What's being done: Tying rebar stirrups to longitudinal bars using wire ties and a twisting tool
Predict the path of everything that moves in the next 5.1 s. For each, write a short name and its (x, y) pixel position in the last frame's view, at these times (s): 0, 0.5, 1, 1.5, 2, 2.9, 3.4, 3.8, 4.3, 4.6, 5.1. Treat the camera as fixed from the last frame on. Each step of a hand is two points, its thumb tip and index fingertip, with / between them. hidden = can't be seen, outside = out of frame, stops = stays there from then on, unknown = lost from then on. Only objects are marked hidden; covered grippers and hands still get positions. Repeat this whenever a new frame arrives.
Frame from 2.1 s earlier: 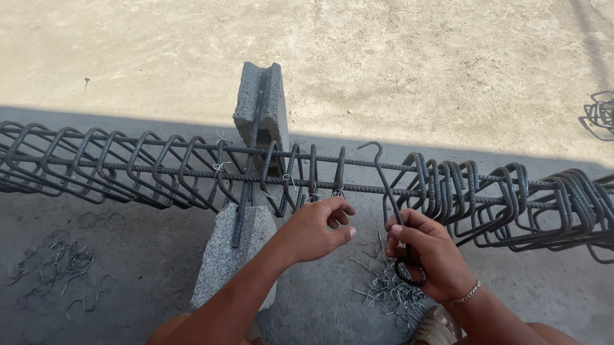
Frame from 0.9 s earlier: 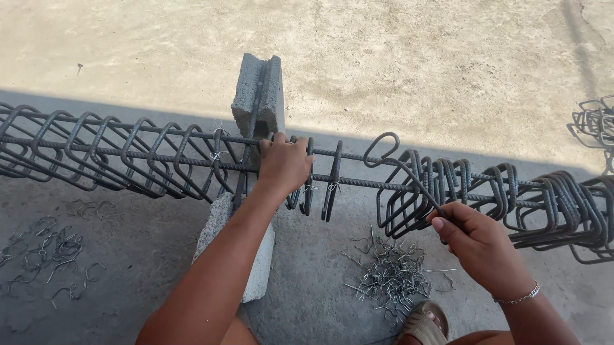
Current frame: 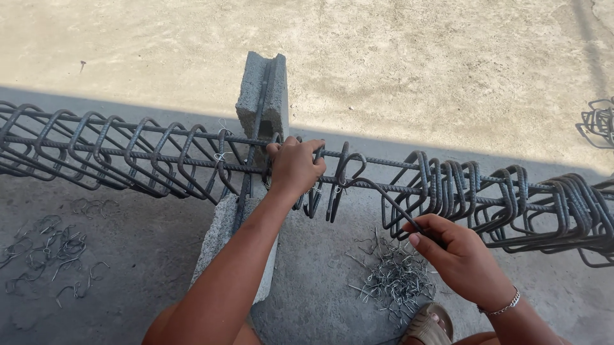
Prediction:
steel wire-twisting hook with loop handle: (390, 199) (391, 196) (386, 202) (392, 201) (393, 201) (387, 207) (392, 206) (420, 223) (392, 219) (403, 222) (383, 222)
left hand: (319, 159)/(321, 143) (314, 157)/(316, 143) (319, 158)/(317, 145) (294, 165)/(309, 160) (306, 180)/(307, 180) (323, 169)/(314, 147) (322, 170)/(313, 149) (322, 193)/(331, 179) (332, 188)/(330, 183) (329, 189)/(329, 187) (324, 185)/(326, 186)
right hand: (413, 240)/(404, 232) (410, 238)/(400, 228) (405, 240)/(398, 233) (409, 239)/(400, 230) (413, 241)/(403, 231) (405, 243)/(397, 236) (408, 242)/(401, 233) (420, 241)/(413, 223) (393, 246)/(395, 221) (398, 248)/(405, 223) (385, 253)/(386, 226)

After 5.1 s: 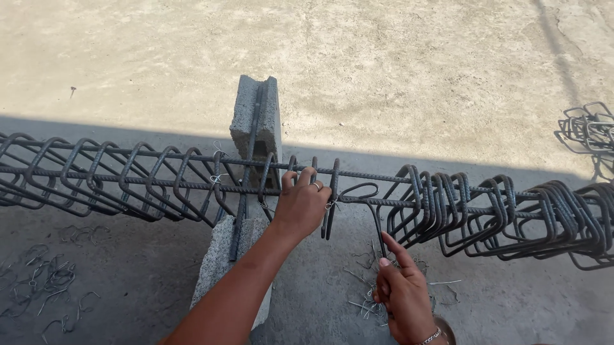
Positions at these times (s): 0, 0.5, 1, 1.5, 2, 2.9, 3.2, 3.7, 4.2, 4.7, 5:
steel wire-twisting hook with loop handle: (379, 232) (390, 228) (378, 204) (377, 211) (379, 239) (369, 239) (405, 224) (548, 166) (520, 184) (507, 185) (489, 184)
left hand: (320, 197)/(321, 199) (319, 199)/(321, 197) (321, 198)/(323, 196) (323, 201)/(324, 197) (323, 199)/(326, 198) (321, 195)/(322, 196) (319, 201)/(324, 180) (264, 175)/(264, 165) (273, 178)/(268, 160) (275, 168)/(270, 153) (273, 166)/(275, 158)
right hand: (383, 263)/(382, 236) (390, 254)/(390, 228) (381, 218)/(378, 198) (379, 227)/(376, 206) (377, 271)/(381, 239) (370, 269)/(373, 240) (403, 252)/(404, 228) (522, 176)/(524, 163) (498, 186)/(489, 177) (491, 185)/(478, 177) (466, 190)/(456, 184)

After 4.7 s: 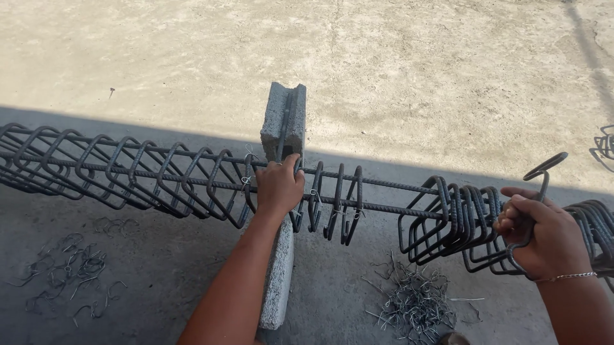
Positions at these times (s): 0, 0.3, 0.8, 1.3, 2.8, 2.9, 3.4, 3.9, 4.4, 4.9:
steel wire-twisting hook with loop handle: (539, 199) (520, 198) (409, 196) (385, 185) (388, 185) (399, 183) (411, 200) (386, 200) (384, 210) (383, 211)
left hand: (299, 172)/(294, 157) (297, 170)/(299, 162) (285, 168)/(289, 158) (291, 174)/(298, 170) (297, 170)/(307, 166) (317, 191)/(327, 187) (346, 220)/(344, 220) (351, 216)/(350, 212) (350, 216)/(358, 220) (354, 215)/(353, 212)
right hand: (522, 198)/(507, 190) (495, 203)/(485, 196) (394, 196)/(388, 188) (370, 187)/(366, 183) (376, 190)/(374, 183) (388, 184)/(386, 180) (433, 228)/(413, 194) (405, 212)/(388, 186) (413, 225)/(388, 205) (406, 226)/(389, 207)

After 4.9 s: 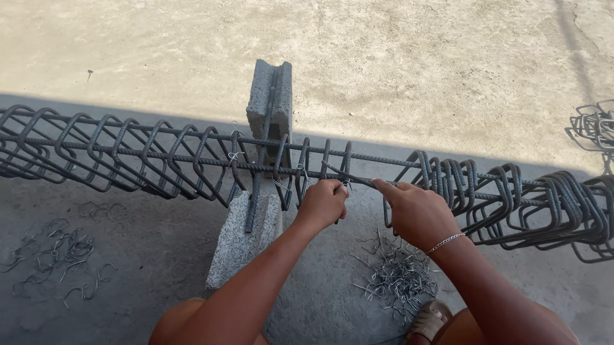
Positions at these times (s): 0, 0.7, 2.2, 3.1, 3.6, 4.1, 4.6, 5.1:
steel wire-twisting hook with loop handle: (370, 183) (459, 151) (423, 201) (404, 199) (410, 198) (558, 183) (420, 265) (391, 233)
left hand: (342, 189)/(342, 188) (317, 183)/(319, 175) (364, 224)/(366, 220) (342, 185)/(347, 191) (339, 187)/(345, 189) (333, 188)/(338, 188) (336, 195)/(330, 194) (336, 190)/(334, 191)
right hand: (393, 196)/(376, 179) (454, 168)/(446, 154) (517, 157)/(454, 139) (457, 177)/(444, 173) (457, 178)/(440, 169) outside (385, 229)/(375, 226) (347, 184)/(345, 191)

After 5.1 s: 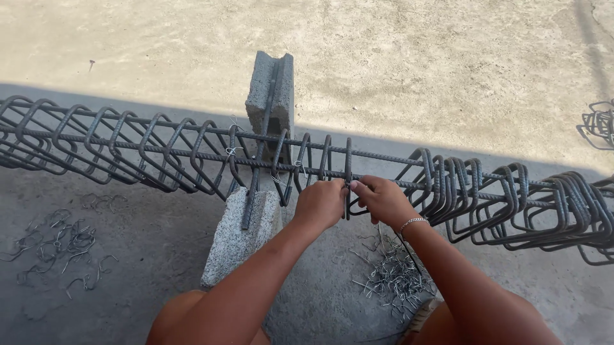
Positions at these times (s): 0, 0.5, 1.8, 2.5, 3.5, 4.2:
steel wire-twisting hook with loop handle: (399, 238) (392, 223) (397, 230) (385, 220) (391, 209) (412, 213)
left hand: (344, 191)/(342, 192) (345, 191)/(344, 193) (337, 200)/(332, 198) (307, 153)/(311, 146) (322, 183)/(332, 170) (323, 176)/(331, 170)
right hand: (356, 185)/(354, 192) (353, 182)/(352, 195) (371, 208)/(369, 206) (365, 161)/(358, 166) (357, 168)/(352, 169) (401, 157)/(392, 161)

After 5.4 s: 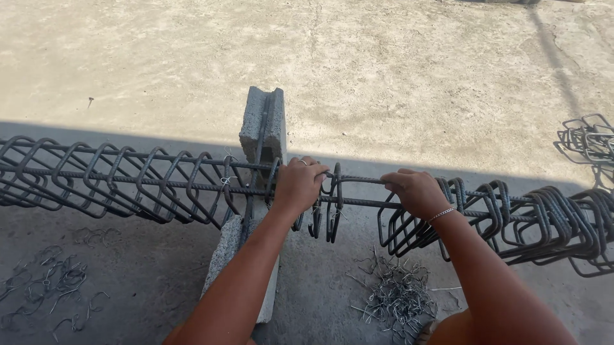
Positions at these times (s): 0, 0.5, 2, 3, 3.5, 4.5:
steel wire-twisting hook with loop handle: (381, 182) (385, 175) (410, 182) (393, 198) (388, 203) (387, 202)
left hand: (323, 174)/(327, 167) (310, 170)/(323, 154) (315, 171)/(321, 157) (323, 178)/(335, 172) stops
right hand: (387, 181)/(379, 178) (395, 181)/(387, 174) (414, 197)/(412, 178) (399, 216)/(400, 194) (394, 217)/(393, 196) (393, 218)/(391, 196)

